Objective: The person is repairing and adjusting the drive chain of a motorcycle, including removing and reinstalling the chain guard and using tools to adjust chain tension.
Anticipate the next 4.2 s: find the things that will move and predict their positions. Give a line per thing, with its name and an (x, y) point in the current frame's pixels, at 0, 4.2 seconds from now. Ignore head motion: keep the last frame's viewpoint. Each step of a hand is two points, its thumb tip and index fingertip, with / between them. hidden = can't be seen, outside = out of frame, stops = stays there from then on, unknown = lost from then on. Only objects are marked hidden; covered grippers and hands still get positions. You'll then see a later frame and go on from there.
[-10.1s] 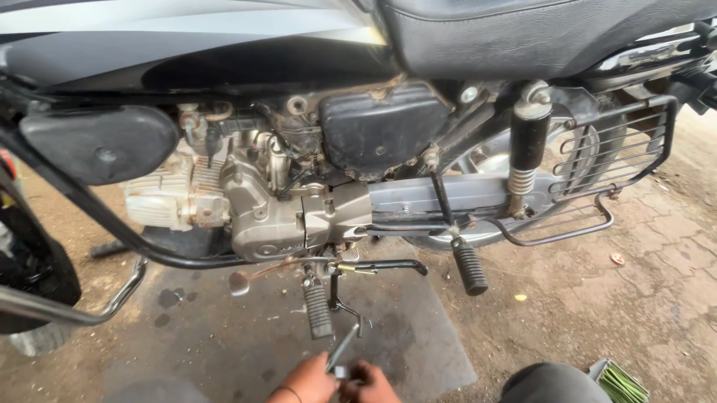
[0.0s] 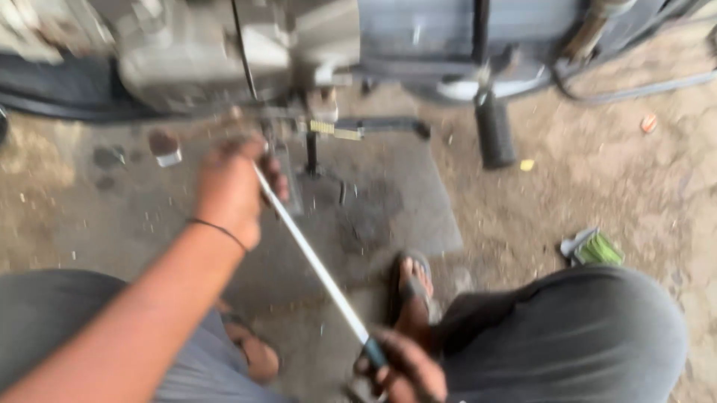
T-handle socket wrench: (319, 269) (340, 222)
left hand: (264, 143)/(270, 155) (338, 175)/(332, 165)

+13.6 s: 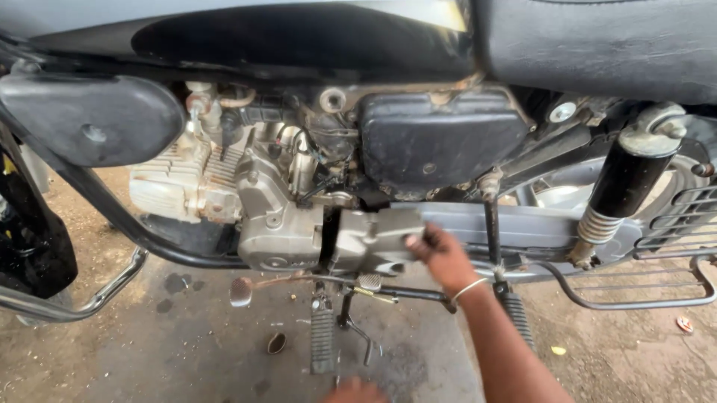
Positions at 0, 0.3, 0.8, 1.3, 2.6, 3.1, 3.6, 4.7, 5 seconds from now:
silver metal sprocket cover: (375, 242) (439, 256) (426, 307) (287, 391) outside (188, 375) (171, 356) stops
left hand: (373, 400)/(373, 393) (360, 327)/(359, 315) (363, 354)/(369, 323) (231, 334)/(252, 325) (267, 402)/outside (195, 378)/(178, 378) (245, 367)/(239, 368) (331, 336)/(330, 323) (351, 291)/(350, 274)
right hand: (406, 239)/(404, 226) (485, 227)/(471, 226) (492, 278)/(473, 278) outside outside unknown

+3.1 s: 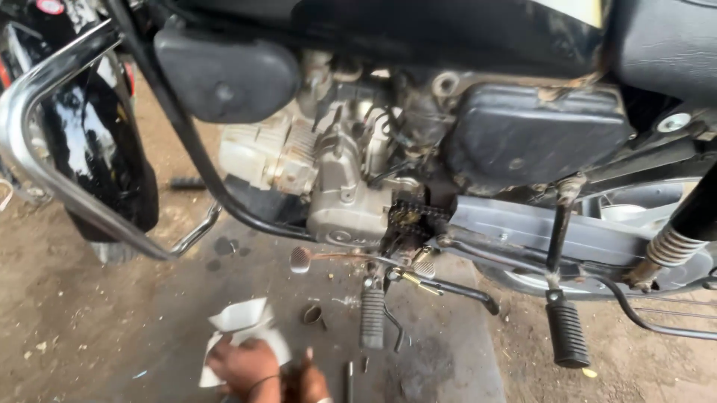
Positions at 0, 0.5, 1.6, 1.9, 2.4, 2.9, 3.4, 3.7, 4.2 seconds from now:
silver metal sprocket cover: (242, 339) (221, 320) stops
left hand: (249, 342)/(234, 340) (296, 339)/(290, 339) (394, 319)/(390, 306) (413, 278)/(411, 262) (411, 268)/(402, 257) (409, 269)/(404, 248) (404, 261)/(406, 247) (402, 267)/(406, 259) (430, 295)/(427, 264)

